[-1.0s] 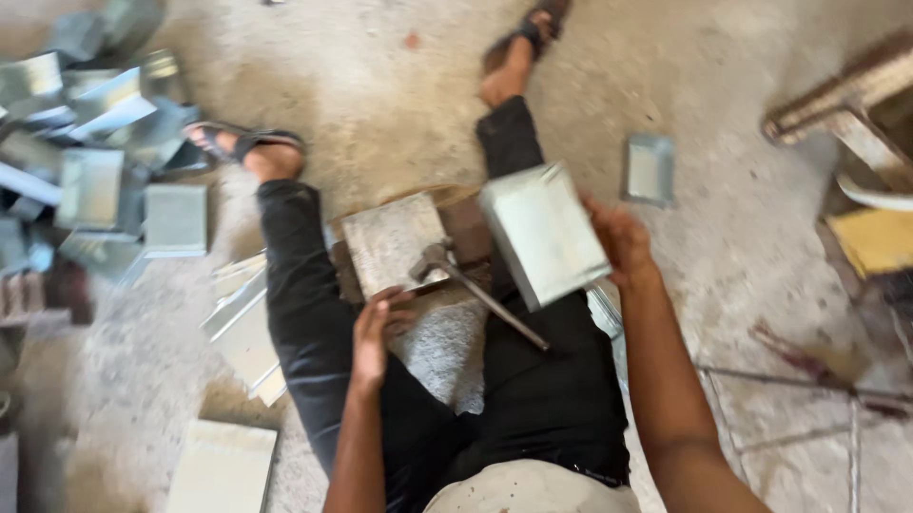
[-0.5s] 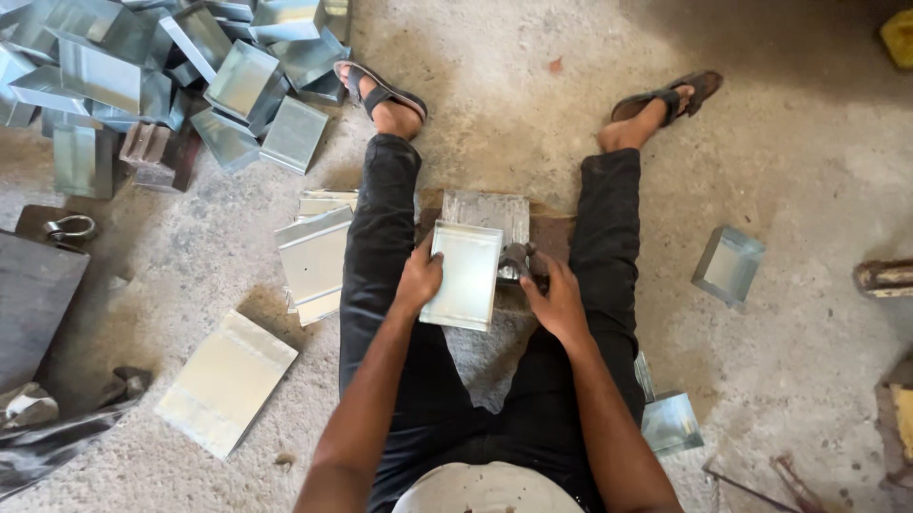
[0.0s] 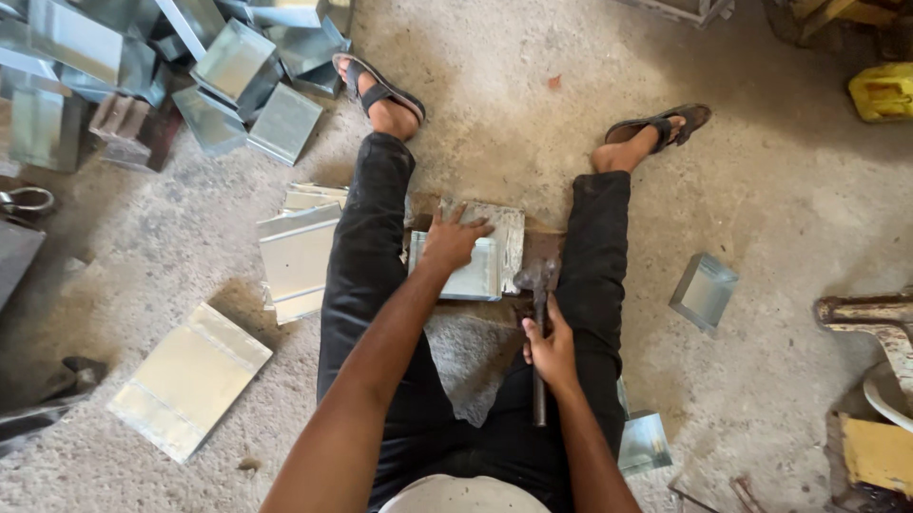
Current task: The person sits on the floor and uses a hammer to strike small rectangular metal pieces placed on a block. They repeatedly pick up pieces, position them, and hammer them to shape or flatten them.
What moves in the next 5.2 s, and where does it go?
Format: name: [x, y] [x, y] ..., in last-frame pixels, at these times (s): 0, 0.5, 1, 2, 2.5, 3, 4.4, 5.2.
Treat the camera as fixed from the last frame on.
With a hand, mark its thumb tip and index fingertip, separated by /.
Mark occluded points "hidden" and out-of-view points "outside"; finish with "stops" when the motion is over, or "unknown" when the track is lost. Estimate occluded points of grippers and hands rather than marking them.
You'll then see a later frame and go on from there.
shallow silver sheet-metal tray: [456, 268] [459, 272] [462, 251] [457, 253] [458, 215] [460, 256] [511, 231] [447, 242]
metal hammer: [539, 325] [523, 273] [548, 312] [552, 261] [538, 329] [587, 312] [576, 273] [544, 312]
left hand: [464, 243]/[492, 227] [469, 248]/[494, 235] [485, 241]/[491, 224] [483, 237]/[483, 233] [493, 237]/[480, 217] [495, 238]/[477, 253] [470, 227]/[476, 247] [488, 253]/[488, 243]
right hand: [525, 322]/[547, 292] [524, 294]/[534, 254] [541, 310]/[561, 282] [550, 271]/[561, 241] [531, 331]/[546, 303] [571, 338]/[603, 313] [570, 316]/[585, 292] [531, 314]/[551, 282]

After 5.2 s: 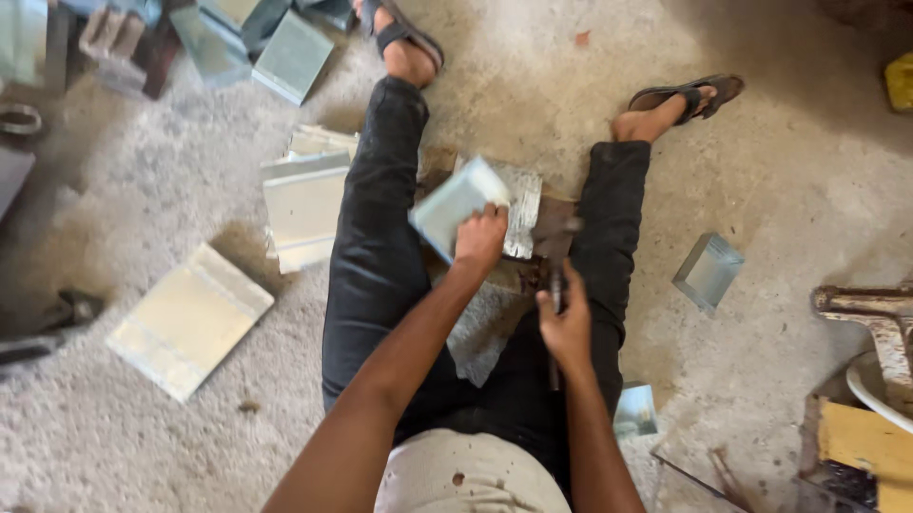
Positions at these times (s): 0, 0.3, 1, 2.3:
shallow silver sheet-metal tray: [456, 208] [479, 245] stops
metal hammer: [555, 288] [544, 289] [564, 241] [566, 235]
left hand: [498, 223]/[499, 212] [471, 218]/[461, 169] [456, 227]/[443, 177] [487, 208]/[506, 189]
right hand: [543, 289]/[566, 257] [533, 298]/[551, 269] [559, 264]/[572, 235] [571, 252]/[570, 221]

